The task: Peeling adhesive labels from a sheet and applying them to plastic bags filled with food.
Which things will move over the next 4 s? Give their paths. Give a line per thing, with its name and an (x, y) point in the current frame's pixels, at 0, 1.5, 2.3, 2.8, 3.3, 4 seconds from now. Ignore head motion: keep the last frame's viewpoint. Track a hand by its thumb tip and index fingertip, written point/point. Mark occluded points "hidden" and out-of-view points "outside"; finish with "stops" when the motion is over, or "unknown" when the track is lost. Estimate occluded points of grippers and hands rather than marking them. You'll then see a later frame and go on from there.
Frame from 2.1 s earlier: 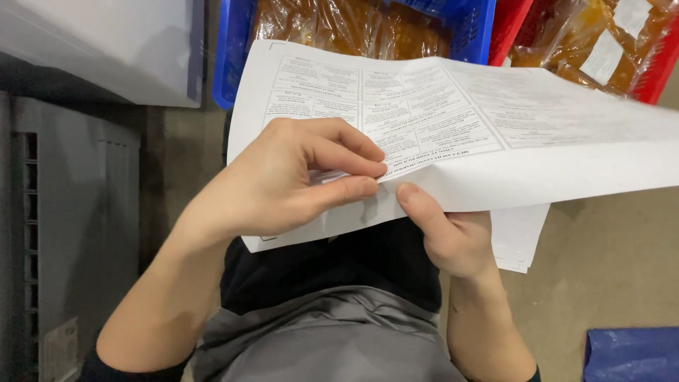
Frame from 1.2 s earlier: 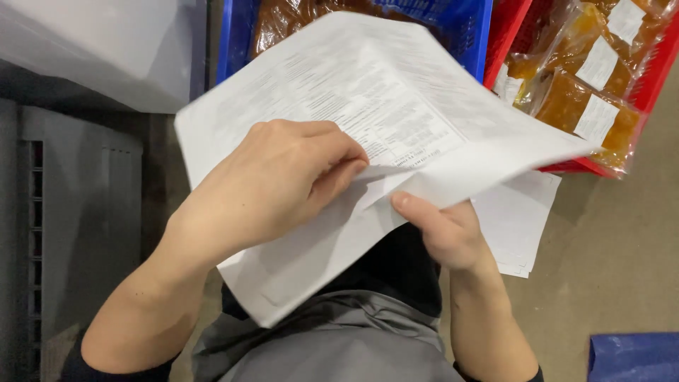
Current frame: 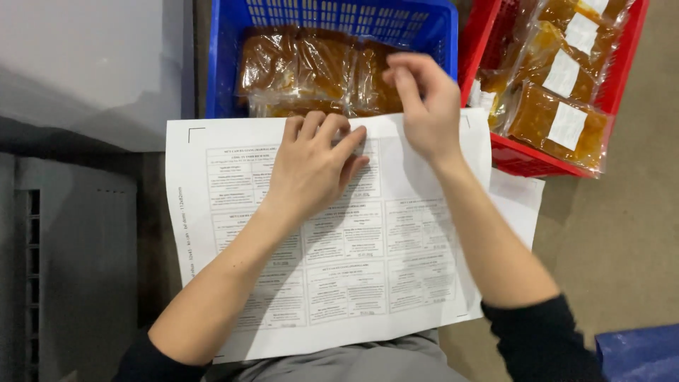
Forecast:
large white sheet of printed labels: (331, 236) (305, 234) stops
white printed adhesive label: (345, 175) outside (322, 0) outside (283, 68) (105, 122)
clear bag of orange marmalade: hidden (383, 108) (383, 132) (463, 17) (445, 75) (394, 241)
white printed adhesive label: (244, 175) (230, 187) stops
left hand: (366, 154)/(357, 133) (256, 30)/outside (299, 30)/outside (305, 19)/outside (249, 108)/(231, 43) (93, 193)/(4, 133)
right hand: (394, 74)/(384, 68) (419, 82)/(415, 74) (374, 103)/(377, 107) outside unknown

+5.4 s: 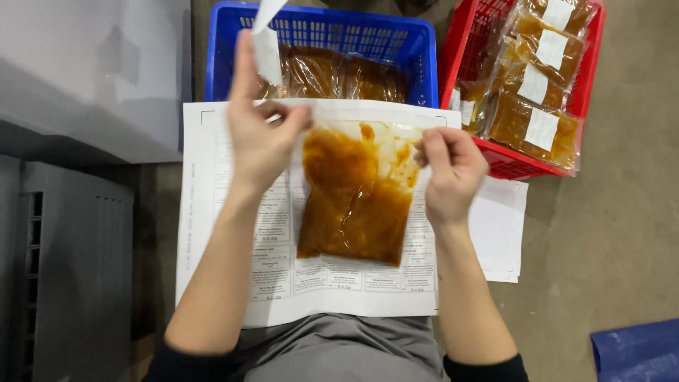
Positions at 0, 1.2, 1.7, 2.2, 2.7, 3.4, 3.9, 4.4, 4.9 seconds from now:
white printed adhesive label: (267, 27) (213, 119) (246, 220) (255, 222) (286, 185) (313, 218) (376, 199) (312, 192) (302, 184)
clear bag of orange marmalade: (358, 191) (281, 173) stops
left hand: (304, 113)/(242, 35) (221, 178)/(169, 132) (196, 211)/(200, 202) (213, 210)/(220, 200) (247, 165)/(253, 160) (286, 233)/(280, 199) (268, 210)/(224, 190) (267, 189)/(260, 206) (264, 176)/(260, 188)
right hand: (433, 135)/(426, 141) (361, 186)/(362, 169) (308, 129)/(301, 99) (347, 125)/(333, 93) (355, 165)/(336, 142) (338, 219)/(349, 217) (405, 188)/(405, 188) (354, 183)/(357, 187) (340, 180)/(345, 183)

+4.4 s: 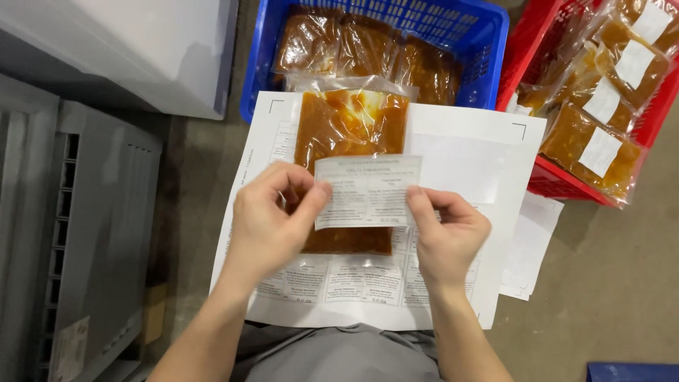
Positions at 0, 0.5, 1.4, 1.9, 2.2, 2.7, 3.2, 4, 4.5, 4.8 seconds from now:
white printed adhesive label: (366, 191) (353, 179) (350, 179) (347, 182) (365, 250) (476, 309) (448, 210) (455, 230) (452, 221) (475, 228)
clear bag of orange marmalade: (350, 168) (350, 168) (350, 168) (345, 171) (389, 264) (524, 319) (460, 215) (484, 221) (471, 219) (491, 226)
left hand: (324, 184)/(313, 201) (318, 166)/(311, 177) (288, 150)/(275, 144) (298, 88)/(303, 94) (313, 180)/(323, 188) (464, 180)/(459, 182) (422, 120)/(419, 115) (455, 261)/(464, 198) (438, 253)/(444, 186) (457, 267)/(442, 186)
right hand: (412, 189)/(414, 194) (395, 182)/(400, 186) (424, 166)/(421, 167) (414, 86)/(407, 85) (523, 167)/(506, 179) (671, 195)/(657, 211) (548, 149)/(538, 145) (477, 249)/(502, 195) (455, 252)/(465, 194) (501, 253)/(528, 200)

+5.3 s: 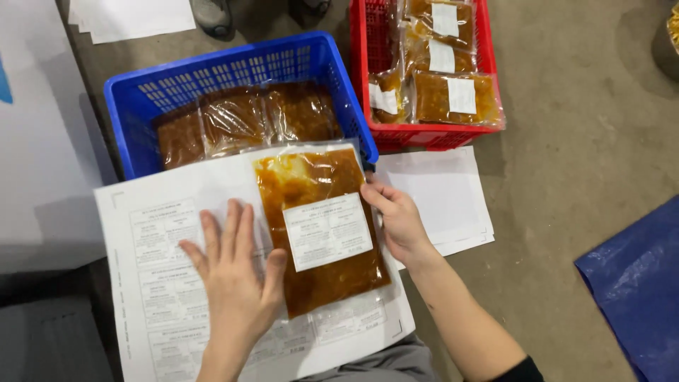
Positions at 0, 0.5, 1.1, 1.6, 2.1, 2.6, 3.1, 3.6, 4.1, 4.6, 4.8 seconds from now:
large white sheet of printed labels: (255, 278) (250, 272) (246, 252) (247, 249) (252, 239) (253, 238) (236, 253) (177, 252) (181, 276) (166, 301) (169, 299)
white printed adhesive label: (328, 231) (369, 214) (452, 97) (463, 90) (446, 97) stops
clear bag of orange marmalade: (321, 228) (366, 203) (456, 94) (458, 94) (444, 99) stops
white printed adhesive label: (167, 233) (154, 236) (153, 234) (146, 252) (153, 221) (139, 213) (170, 185) (180, 179) (194, 171) (194, 177) (194, 180)
left hand: (282, 248)/(246, 205) (263, 262)/(232, 220) (261, 253)/(226, 222) (255, 270)/(221, 244) (246, 240)/(212, 210) (262, 243)/(233, 218) (217, 220)/(167, 199) (173, 181)/(174, 132) (229, 210)/(207, 182) (220, 214)/(220, 204) (220, 212)/(222, 205)
right hand: (362, 188)/(359, 194) (421, 187)/(414, 190) (465, 67)/(471, 74) (434, 103)/(434, 99) (380, 133)/(367, 144) (374, 189)/(370, 181) (223, 139)/(218, 107) (213, 131)/(219, 131) (251, 200)/(241, 183) (242, 200)/(249, 208) (244, 200)/(252, 208)

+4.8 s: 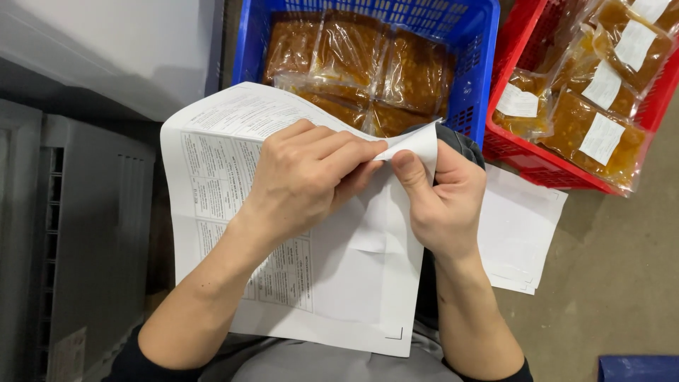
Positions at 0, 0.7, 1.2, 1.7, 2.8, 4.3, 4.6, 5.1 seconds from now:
large white sheet of printed labels: (302, 223) (305, 214) (312, 126) (329, 127) (344, 123) (359, 132) stops
white printed adhesive label: (352, 105) (353, 117) (402, 79) (395, 115) (410, 113) (414, 111) stops
left hand: (380, 157)/(381, 150) (379, 162)/(381, 149) (386, 140)/(392, 119) (371, 182)/(356, 140) (379, 191)/(374, 173) (374, 178)/(377, 178) stops
right hand: (402, 155)/(395, 165) (399, 161)/(391, 168) (417, 151)/(410, 131) (392, 174)/(376, 166) (397, 171)/(387, 199) (402, 183)/(397, 210) (401, 183)/(389, 201) (400, 183)/(390, 201)

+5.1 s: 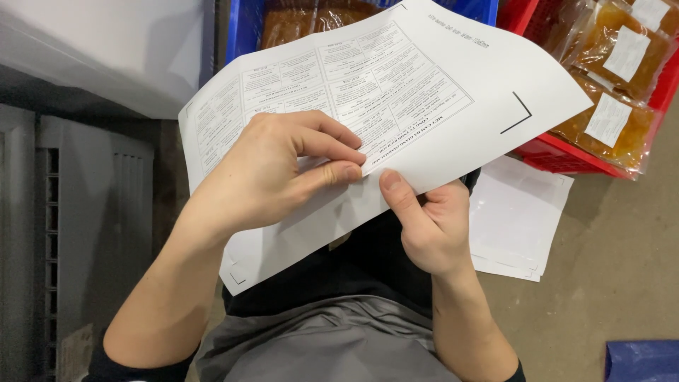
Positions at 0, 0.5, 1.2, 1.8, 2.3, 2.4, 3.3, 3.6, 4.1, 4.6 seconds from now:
large white sheet of printed labels: (345, 122) (341, 118) (345, 119) (356, 170) (386, 162) (371, 171) (334, 183) (365, 179) (356, 218) (419, 242)
white printed adhesive label: (401, 99) (402, 100) (400, 101) (354, 106) (320, 110) (307, 109) (303, 108) (318, 112) outside (470, 89)
left hand: (361, 173)/(363, 170) (343, 156)/(348, 164) (359, 172)/(361, 173) outside/(359, 37) (334, 67)/(346, 88) (314, 94)/(327, 105) (334, 192)/(325, 196) (360, 231)/(359, 192) (361, 275)/(361, 243) (277, 100)/(280, 111)
right hand: (389, 174)/(379, 193) (391, 174)/(401, 210) (390, 176)/(373, 175) outside (349, 31)/(368, 43) (338, 66)/(336, 50) (335, 122)/(336, 129) (354, 118)/(357, 126) (516, 11)/(513, 17) (495, 102)/(490, 121)

